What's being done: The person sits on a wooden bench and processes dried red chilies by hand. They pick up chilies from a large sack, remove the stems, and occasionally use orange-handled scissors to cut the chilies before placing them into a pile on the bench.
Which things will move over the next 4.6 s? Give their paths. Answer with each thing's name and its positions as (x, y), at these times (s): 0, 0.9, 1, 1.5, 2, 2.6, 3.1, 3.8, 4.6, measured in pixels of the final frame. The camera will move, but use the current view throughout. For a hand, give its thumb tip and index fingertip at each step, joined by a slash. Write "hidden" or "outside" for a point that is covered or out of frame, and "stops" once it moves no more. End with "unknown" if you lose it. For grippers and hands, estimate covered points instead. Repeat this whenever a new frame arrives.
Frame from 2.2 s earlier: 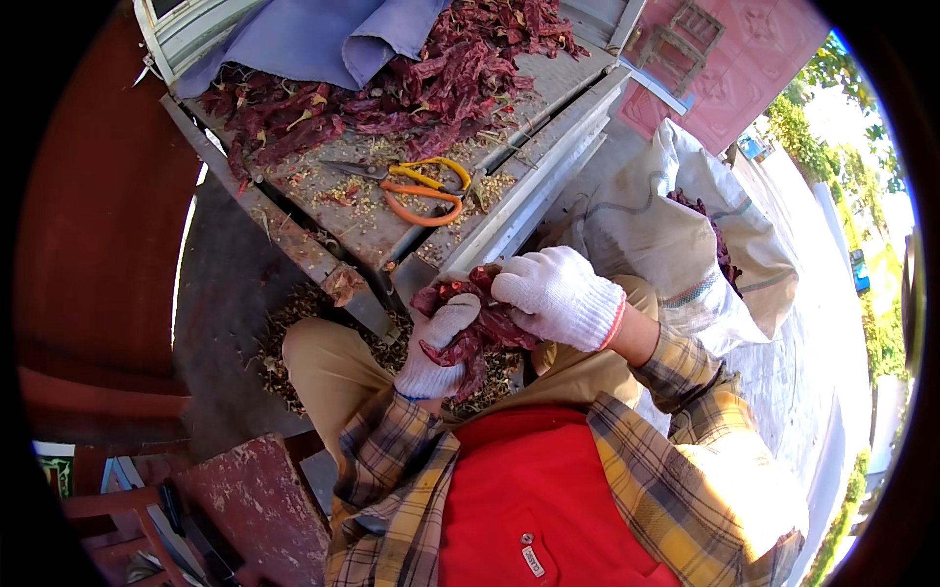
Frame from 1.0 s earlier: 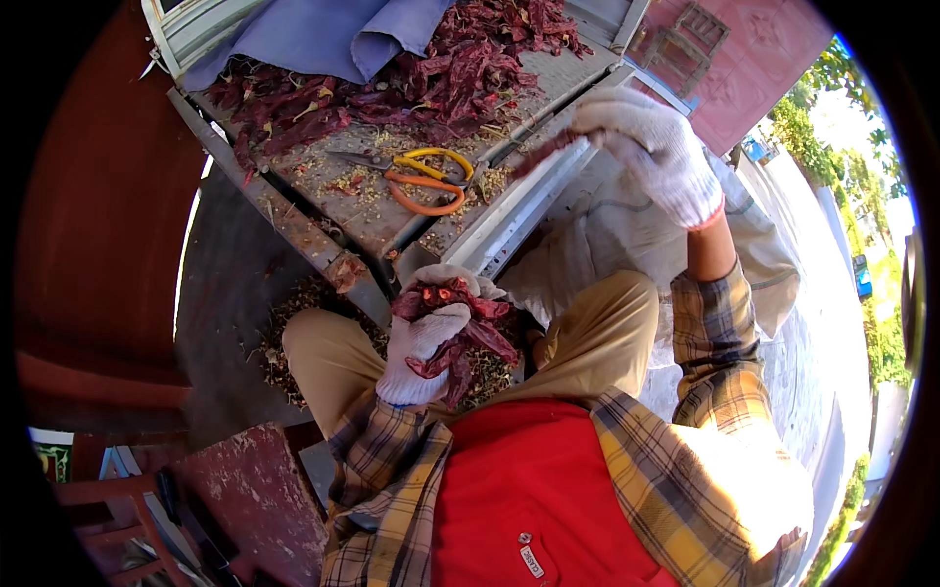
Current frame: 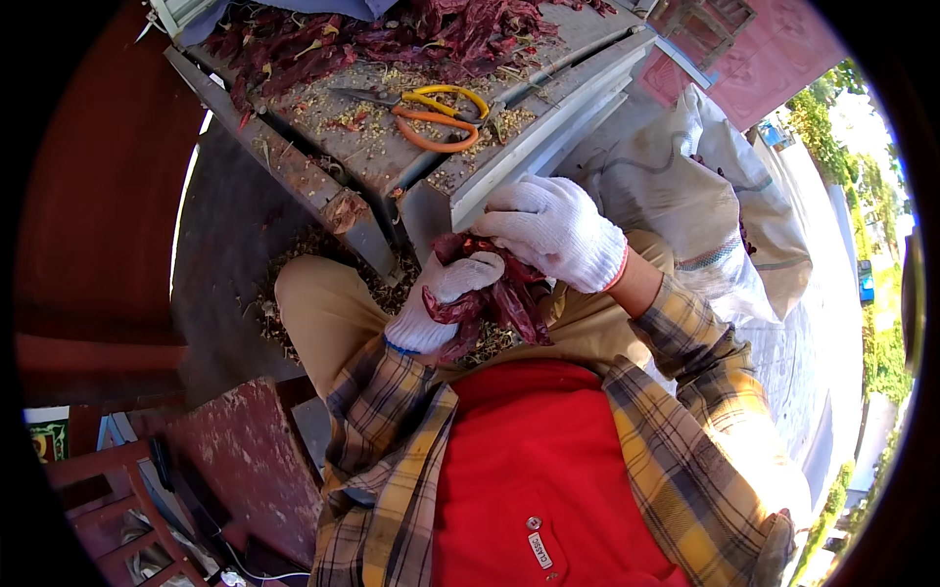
bunch of dried red chilies: (489, 291) (489, 284) (485, 283) (459, 273) (519, 246) (773, 145) hidden hidden hidden
left hand: (481, 266)/(505, 232) (495, 272)/(495, 242) (494, 269)/(495, 240) (464, 261)/(478, 252) (463, 240)/(505, 228) (469, 235)/(506, 241) (442, 242)/(478, 245) (438, 254)/(471, 254) (438, 249)/(473, 251)
right hand: (502, 240)/(483, 227) (536, 214)/(525, 190) (549, 225)/(538, 197) (456, 319)/(475, 232) (506, 281)/(514, 214) (757, 142)/(786, 140) (667, 190)/(675, 177) (642, 174)/(659, 152) (701, 212)/(702, 193)

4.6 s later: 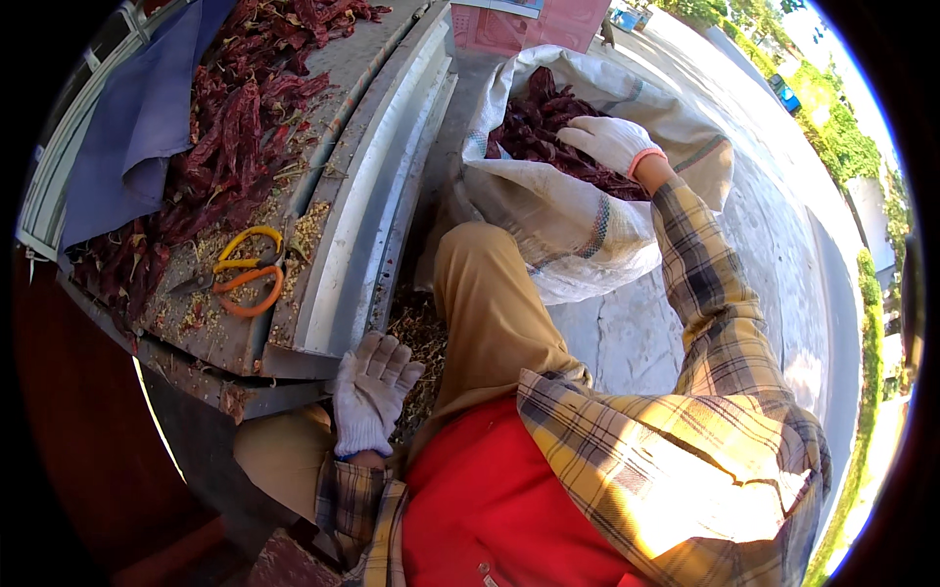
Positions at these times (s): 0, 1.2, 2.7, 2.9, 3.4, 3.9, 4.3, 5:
bunch of dried red chilies: hidden hidden (318, 313) (329, 331) (355, 353) (361, 353) (366, 353) (371, 363)
broad dried red chili: hidden hidden hidden hidden (240, 193) (318, 183) (381, 360) (388, 368)
left hand: (340, 360)/(370, 340) (357, 360)/(385, 343) (316, 332)/(345, 306) (333, 332)/(345, 310) (362, 348)/(368, 345) (363, 347)/(366, 325) (363, 350)/(352, 319) (371, 364)/(375, 354)
right hand: (567, 159)/(560, 136) (544, 216)/(530, 201) (402, 352)/(373, 360) (404, 380)/(375, 387) (257, 190)/(246, 189) (301, 162)/(305, 161) (347, 326)/(351, 312) (245, 158)/(232, 155)

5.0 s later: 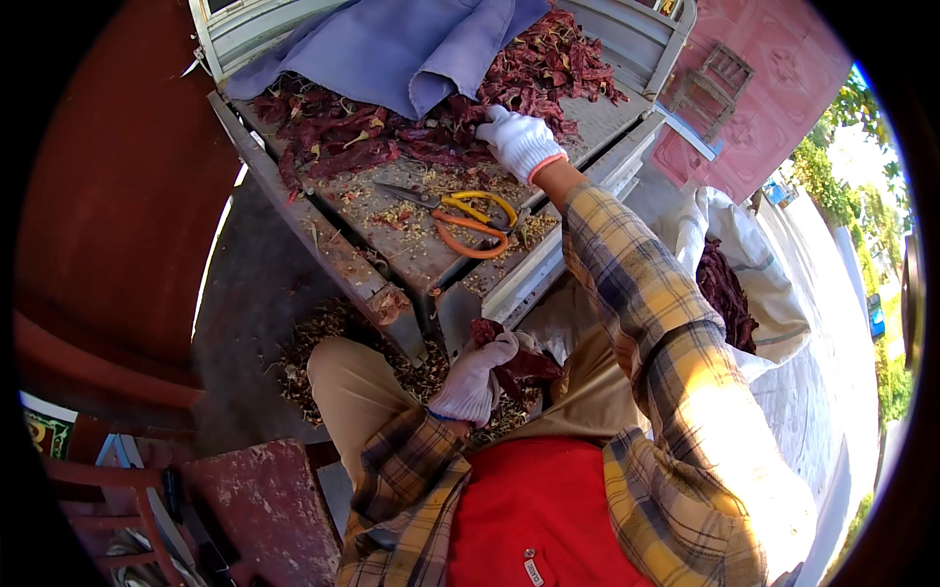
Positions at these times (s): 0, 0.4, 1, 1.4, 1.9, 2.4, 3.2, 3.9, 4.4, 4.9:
bunch of dried red chilies: (508, 352) (510, 351) (504, 337) (506, 343) (505, 358) (507, 356) (498, 358) (489, 343) (503, 340) (504, 355)
dried red chili: (479, 122) (541, 119) (519, 356) (519, 366) (513, 383) hidden hidden hidden hidden hidden
dried red chili: hidden hidden hidden hidden hidden hidden (499, 142) (537, 285) (520, 352) (516, 384)
left hand: (510, 353)/(516, 348) (509, 343)/(517, 341) (504, 328)/(516, 318) (511, 341)/(520, 317) (520, 352)/(521, 346) (530, 361)/(527, 341) (523, 365)/(524, 340) (502, 329)/(498, 317) (510, 334)/(505, 309) (517, 352)/(522, 341)
right hand: (491, 138)/(479, 128) (569, 127)/(565, 114) (555, 382)/(547, 367) (531, 316)/(519, 308) (531, 331)/(523, 323) (532, 321)/(537, 333) (504, 153)/(508, 145) (549, 277)/(537, 269) (535, 320)/(528, 306) (526, 335)/(522, 327)

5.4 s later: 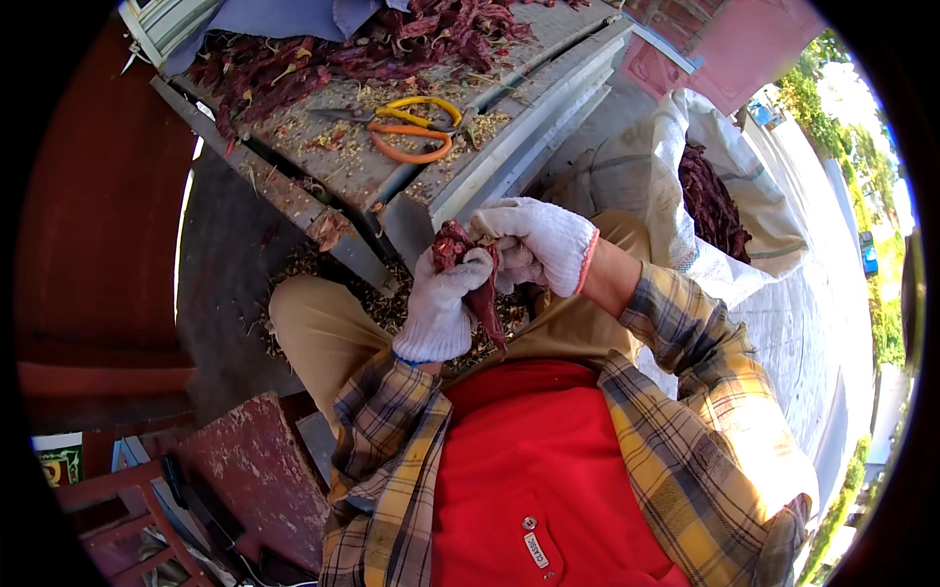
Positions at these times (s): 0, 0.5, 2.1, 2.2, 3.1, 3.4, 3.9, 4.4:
bunch of dried red chilies: (468, 269) (466, 266) (465, 264) (465, 265) (463, 262) (461, 268) (472, 290) (472, 277)
left hand: (480, 266)/(480, 239) (482, 256)/(478, 237) (492, 266)/(485, 243) (493, 267)/(486, 245) (486, 263)/(475, 238) (477, 269)/(476, 239) (472, 282)/(497, 292) (479, 278)/(494, 259)
right hand: (477, 214)/(481, 233) (513, 226)/(500, 200) (514, 231)/(500, 230) (513, 231)/(499, 229) (516, 241)/(503, 212) (494, 266)/(479, 241) (498, 241)/(488, 232) (512, 110)/(517, 108)

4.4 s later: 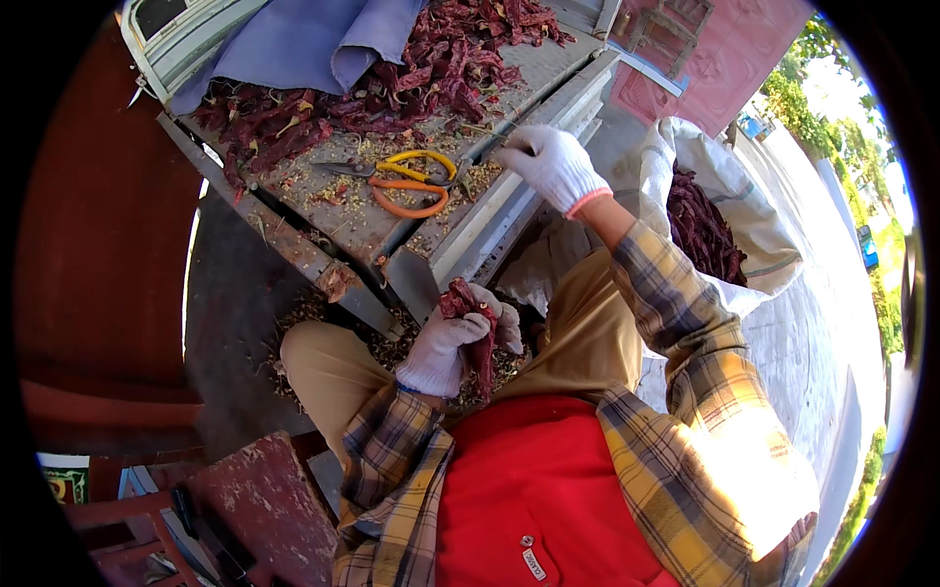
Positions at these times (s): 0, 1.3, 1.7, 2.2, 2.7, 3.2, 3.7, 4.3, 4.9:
dried red chili: hidden (488, 309) (494, 333) (494, 346) hidden hidden hidden hidden hidden
dried red chili: hidden hidden hidden hidden hidden (459, 100) (490, 111) (494, 307) (501, 319)
left hand: (479, 324)/(492, 305) (460, 298)/(454, 264) (465, 305)/(467, 271) (476, 317)/(487, 294) (480, 308)/(493, 293) (475, 313)/(482, 304) (448, 297)/(466, 273) (444, 295)/(442, 279) (467, 301)/(470, 272)
right hand: (505, 159)/(510, 155) (497, 303)/(490, 284) (484, 295)/(477, 278) (489, 289)/(486, 290) (515, 239)/(508, 230) (455, 107)/(470, 93) (519, 110)/(511, 101) (515, 295)/(505, 283) (495, 270)/(488, 258)

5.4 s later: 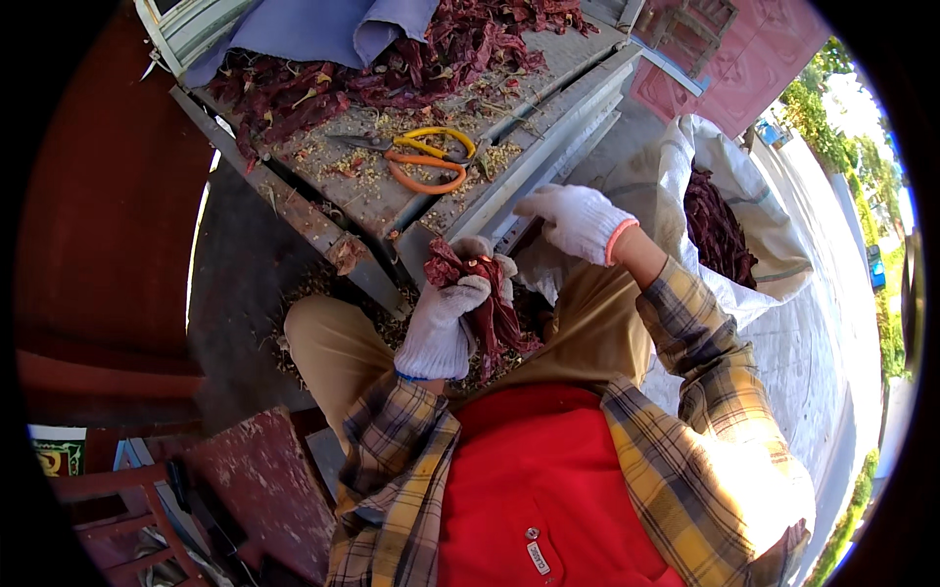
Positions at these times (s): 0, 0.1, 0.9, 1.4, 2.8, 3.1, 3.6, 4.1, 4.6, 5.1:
bunch of dried red chilies: (483, 298) (478, 294) (474, 292) (464, 280) (453, 288) (455, 288) (456, 280) (459, 288) (467, 300) (468, 307)
dried red chili: hidden hidden (484, 53) (487, 95) hidden hidden hidden hidden hidden hidden
dried red chili: hidden hidden hidden hidden (439, 100) (443, 92) (503, 243) (506, 259) (490, 295) (490, 316)
left hand: (475, 283)/(479, 248) (472, 274)/(485, 246) (467, 282)/(472, 246) (439, 264)/(442, 238) (407, 275)/(430, 246) (421, 279)/(445, 245) (426, 266)/(437, 236) (439, 274)/(437, 247) (424, 280)/(426, 242) (434, 286)/(457, 256)
right hand: (539, 213)/(522, 201) (512, 152)/(502, 142) (497, 28)/(488, 26) (524, 83)/(505, 79) (458, 100)/(442, 90) (457, 90)/(445, 81) (531, 241)/(497, 223) (522, 263)/(501, 255) (495, 277)/(469, 251) (485, 267)/(469, 241)

